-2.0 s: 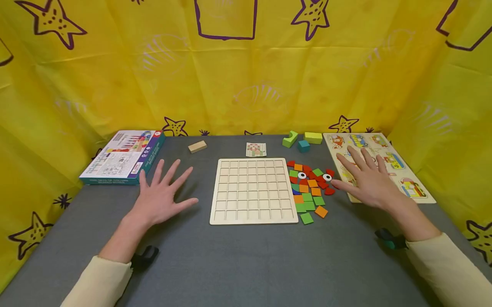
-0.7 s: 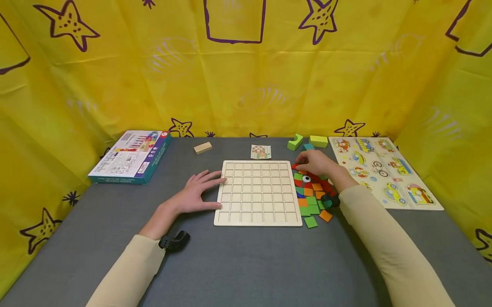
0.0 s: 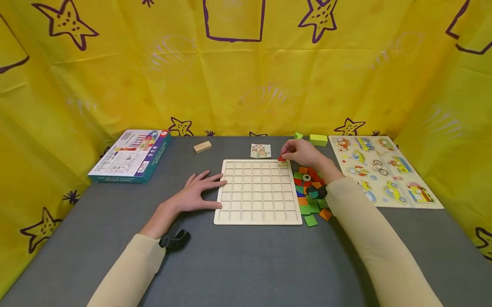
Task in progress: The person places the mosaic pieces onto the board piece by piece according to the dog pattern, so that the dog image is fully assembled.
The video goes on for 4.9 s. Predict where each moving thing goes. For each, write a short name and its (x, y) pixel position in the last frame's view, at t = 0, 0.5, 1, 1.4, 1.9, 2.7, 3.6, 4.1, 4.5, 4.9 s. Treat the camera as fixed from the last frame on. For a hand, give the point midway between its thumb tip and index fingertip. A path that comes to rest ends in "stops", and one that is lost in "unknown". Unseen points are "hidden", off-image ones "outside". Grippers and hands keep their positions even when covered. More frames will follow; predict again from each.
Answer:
red quarter-circle tile: (281, 159) (253, 158) (239, 165) stops
orange square tile: (303, 170) (303, 170) (303, 170) (303, 170) (303, 170) (303, 170) (300, 168) (281, 163) (262, 163) (249, 164)
right hand: (280, 155) (251, 155) (235, 162) (234, 164) (234, 164) (285, 160) (297, 165) (277, 159) (258, 160) (245, 162)

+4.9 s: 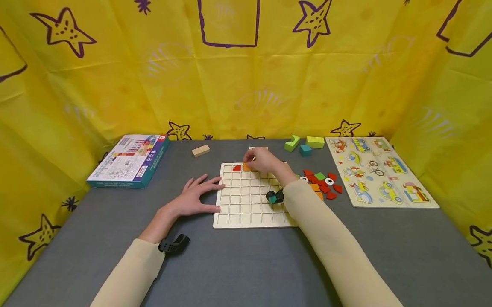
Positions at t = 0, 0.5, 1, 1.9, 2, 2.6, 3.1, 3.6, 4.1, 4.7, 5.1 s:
red quarter-circle tile: (308, 173) (308, 173) (308, 173) (308, 172) (308, 172) (304, 169) (266, 165) (253, 168) stops
right hand: (242, 165) (240, 167) (257, 164) (304, 168) (304, 170) (299, 167) (263, 162) (250, 165) (251, 166) (285, 166) (300, 171)

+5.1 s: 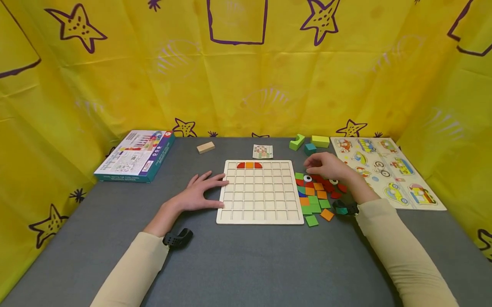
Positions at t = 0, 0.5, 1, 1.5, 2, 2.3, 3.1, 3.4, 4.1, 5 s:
red quarter-circle tile: (317, 179) (317, 179) (317, 179) (317, 178) (316, 178) (317, 179) (314, 170) (286, 164) (238, 167) (230, 173)
right hand: (304, 169) (316, 171) (320, 174) (315, 175) (316, 179) (318, 180) (311, 169) (283, 163) (233, 165) (226, 173)

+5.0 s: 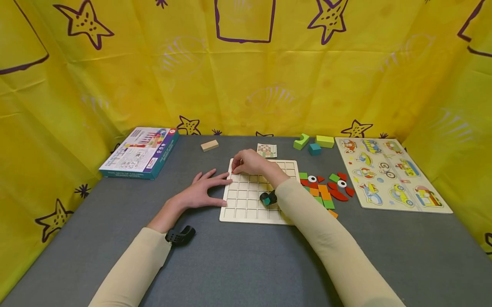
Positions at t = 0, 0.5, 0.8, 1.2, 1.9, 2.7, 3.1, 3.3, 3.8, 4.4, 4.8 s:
green square tile: (303, 176) (303, 176) (303, 176) (303, 176) (303, 176) (303, 176) (303, 174) (303, 173) (294, 167) (249, 171) (236, 176)
right hand: (230, 171) (247, 165) (274, 171) (302, 180) (302, 183) (304, 182) (302, 175) (300, 174) (290, 164) (245, 168) (232, 173)

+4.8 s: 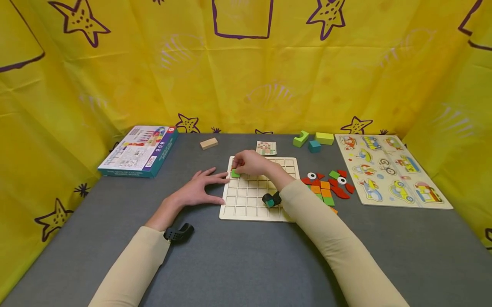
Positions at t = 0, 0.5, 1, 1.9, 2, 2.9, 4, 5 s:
red quarter-circle tile: (306, 181) (306, 181) (306, 181) (306, 181) (305, 181) (291, 175) (239, 180) (232, 183)
right hand: (231, 171) (230, 175) (260, 171) (306, 176) (305, 178) (288, 174) (237, 179) (231, 186)

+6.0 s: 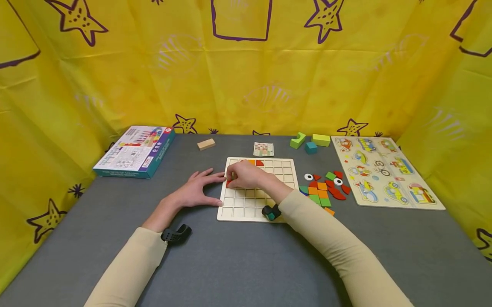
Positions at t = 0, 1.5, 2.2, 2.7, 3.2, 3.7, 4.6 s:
round white eye tile: (308, 177) hidden (308, 176) (301, 172) (272, 167) (249, 169) (242, 170)
right hand: (225, 186) (280, 172) (306, 176) (299, 171) (270, 166) (247, 167) (238, 170)

